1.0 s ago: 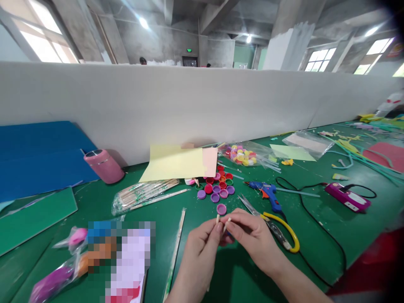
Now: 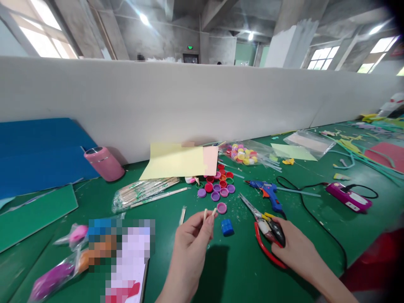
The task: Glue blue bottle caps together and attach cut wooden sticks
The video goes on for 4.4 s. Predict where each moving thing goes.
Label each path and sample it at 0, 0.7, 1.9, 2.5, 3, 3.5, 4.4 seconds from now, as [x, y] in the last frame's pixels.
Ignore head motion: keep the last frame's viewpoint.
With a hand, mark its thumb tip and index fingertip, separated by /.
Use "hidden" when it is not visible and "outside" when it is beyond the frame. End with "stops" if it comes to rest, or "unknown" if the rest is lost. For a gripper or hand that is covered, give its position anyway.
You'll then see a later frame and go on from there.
red and yellow handled scissors: [264, 226] [249, 236] [248, 246] [248, 250] [257, 237] [251, 246] [252, 250]
long wooden stick: [204, 231] [199, 235] [198, 227] [197, 230] [203, 231] [195, 235] [180, 243]
short wooden stick: [213, 214] [209, 212] hidden hidden [219, 222] hidden hidden
left hand: [214, 216]/[219, 220] [210, 215]/[214, 212] [212, 221]/[216, 230] [215, 228]/[220, 234] [217, 220]/[223, 226] [212, 224]/[219, 213] [212, 227]/[222, 212]
right hand: [277, 241]/[271, 219] [258, 274]/[248, 222] [256, 278]/[242, 233] [251, 279]/[244, 259] [249, 256]/[254, 249] [255, 271]/[252, 245] [251, 276]/[252, 257]

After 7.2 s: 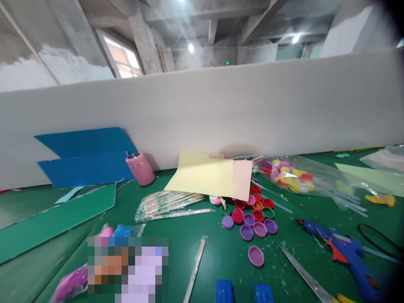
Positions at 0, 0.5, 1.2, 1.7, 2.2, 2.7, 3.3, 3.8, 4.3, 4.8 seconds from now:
long wooden stick: hidden hidden outside outside outside outside outside outside [176, 278] [153, 286]
short wooden stick: hidden hidden outside outside outside [253, 283] outside outside outside outside
smartphone with timer screen: [144, 278] [144, 278] [144, 278] [144, 278] [144, 278] [144, 278] [144, 278] [144, 278] outside outside
chopstick in clear wrapper: [195, 271] [195, 271] [195, 271] [195, 271] [195, 271] [195, 271] [195, 271] [195, 271] [190, 291] outside

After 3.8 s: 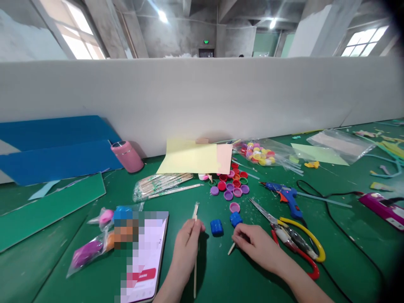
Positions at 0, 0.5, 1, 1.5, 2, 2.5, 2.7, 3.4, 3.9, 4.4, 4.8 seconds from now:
long wooden stick: [196, 257] [178, 232] [160, 242] [178, 240] [198, 237] [198, 242] [204, 235] [214, 238] stops
short wooden stick: [232, 247] [231, 249] [232, 250] [232, 250] [227, 246] [224, 242] [231, 237] [226, 214] [223, 209] stops
smartphone with timer screen: [146, 254] [145, 256] [126, 266] [138, 236] stops
chopstick in clear wrapper: [195, 212] [187, 245] [175, 254] [183, 240] [195, 263] [204, 212] stops
left hand: [201, 220]/[206, 232] [182, 228]/[186, 238] [165, 239]/[168, 248] [184, 243]/[185, 258] [202, 225]/[203, 241] [203, 213]/[210, 215] [208, 206]/[214, 208] [224, 212]/[230, 227] [225, 214]/[229, 234] stops
right hand: [236, 236]/[239, 246] [235, 238]/[237, 246] [235, 238]/[238, 248] [235, 237]/[237, 247] [230, 233]/[227, 239] [227, 245]/[217, 237] [228, 229]/[225, 226] [225, 203]/[226, 206] [223, 207]/[221, 211] [223, 210]/[221, 215] [222, 209]/[222, 214]

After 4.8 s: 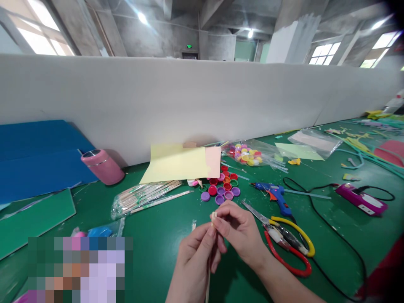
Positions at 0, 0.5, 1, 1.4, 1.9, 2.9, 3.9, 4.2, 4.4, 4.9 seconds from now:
long wooden stick: [210, 257] [212, 256] [214, 251] [214, 246] [214, 243] [215, 245] [216, 249] [216, 249] [216, 249] [216, 245]
left hand: [217, 226]/[224, 248] [218, 225]/[225, 242] [217, 225]/[227, 232] [221, 227]/[226, 236] [222, 226]/[226, 236] [222, 226]/[227, 233] [220, 227]/[227, 237] [222, 227]/[227, 238] [222, 228]/[228, 237] [223, 227]/[227, 241]
right hand: [214, 220]/[214, 225] [212, 214]/[219, 224] [215, 205]/[221, 217] [215, 208]/[219, 216] [215, 207]/[220, 216] [215, 206]/[221, 216] stops

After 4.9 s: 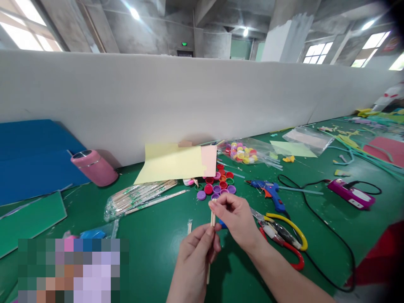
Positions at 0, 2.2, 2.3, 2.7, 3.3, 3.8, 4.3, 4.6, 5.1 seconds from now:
red and yellow handled scissors: [271, 228] [271, 228] [271, 228] [268, 228] [260, 241] [243, 245] [242, 246] stops
long wooden stick: [210, 244] [195, 220] [196, 220] [196, 219] [196, 221] [202, 226] [208, 229] stops
short wooden stick: [214, 215] [220, 255] stops
left hand: [218, 225]/[222, 240] [197, 219]/[200, 228] [197, 219]/[201, 228] [196, 219]/[199, 228] [198, 222]/[201, 228] [205, 228]/[206, 229] [210, 234]/[215, 239] stops

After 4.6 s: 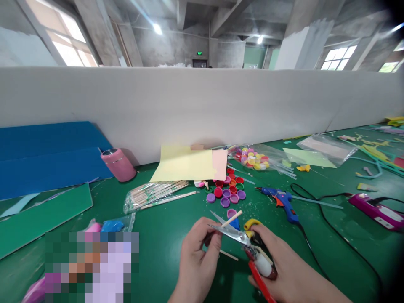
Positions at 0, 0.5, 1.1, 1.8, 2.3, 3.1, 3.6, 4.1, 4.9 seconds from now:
red and yellow handled scissors: [252, 248] [251, 250] [249, 252] [249, 252] [249, 254] [249, 257] [249, 257] [252, 257] [280, 238]
left hand: [220, 234]/[226, 237] [220, 234]/[226, 239] [220, 232]/[225, 239] [218, 231]/[218, 241] [218, 232]/[219, 243] [220, 232]/[222, 244] stops
right hand: [255, 273]/[245, 233] [255, 265]/[245, 231] [252, 266]/[252, 258] [248, 266]/[248, 255] [246, 265]/[246, 257] [245, 274]/[248, 263] [245, 275]/[248, 265] [248, 271]/[250, 263] [286, 250]/[287, 232]

